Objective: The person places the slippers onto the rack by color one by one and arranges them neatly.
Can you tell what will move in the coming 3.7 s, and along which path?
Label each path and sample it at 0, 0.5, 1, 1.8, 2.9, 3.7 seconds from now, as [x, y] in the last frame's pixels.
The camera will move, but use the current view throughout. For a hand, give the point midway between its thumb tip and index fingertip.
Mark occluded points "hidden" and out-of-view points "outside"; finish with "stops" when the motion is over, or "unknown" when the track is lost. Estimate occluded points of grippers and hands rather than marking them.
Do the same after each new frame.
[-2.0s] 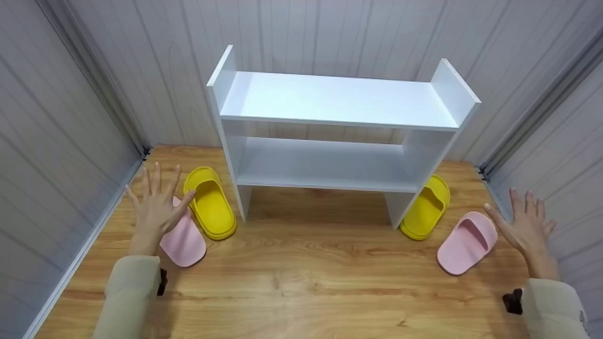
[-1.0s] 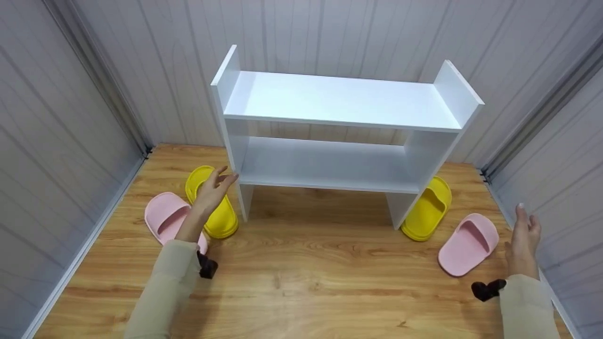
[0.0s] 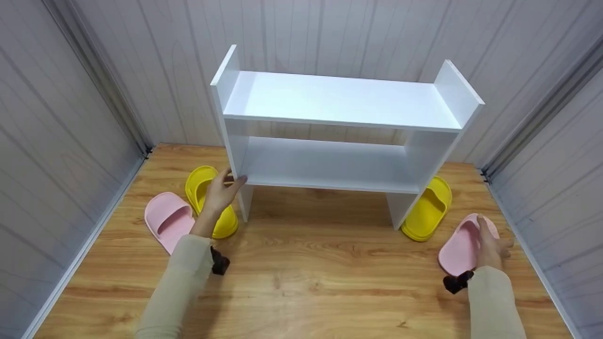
pink slipper: [467, 245] [467, 245] [467, 245] [469, 242] [474, 230] [469, 213]
right hand: [495, 227] [484, 230] [477, 230] [473, 235] [478, 222] [469, 202]

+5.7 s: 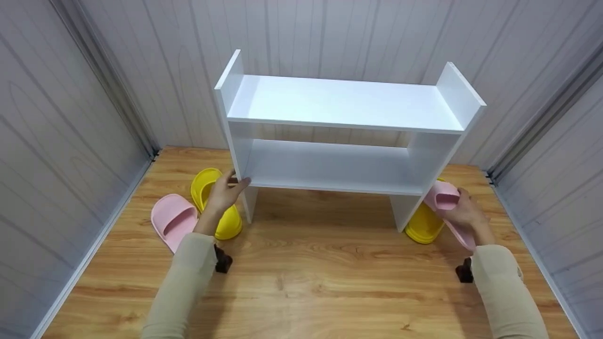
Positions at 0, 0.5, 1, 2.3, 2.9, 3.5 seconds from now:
pink slipper: hidden [453, 215] [452, 226] [425, 237] [407, 228] [388, 217]

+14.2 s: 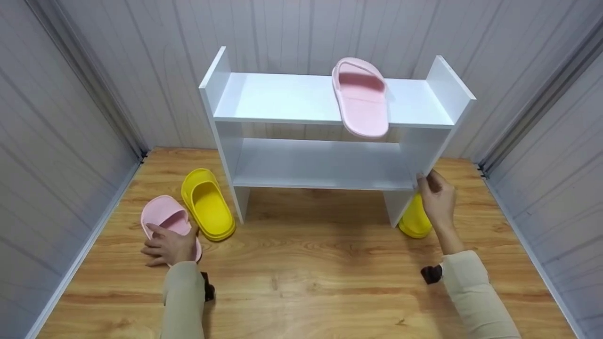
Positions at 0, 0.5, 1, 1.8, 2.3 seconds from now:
pink slipper: [171, 228] [169, 230] [165, 228] [169, 215] [181, 207]
left hand: [169, 222] [166, 221] [162, 222] [166, 207] [176, 200]

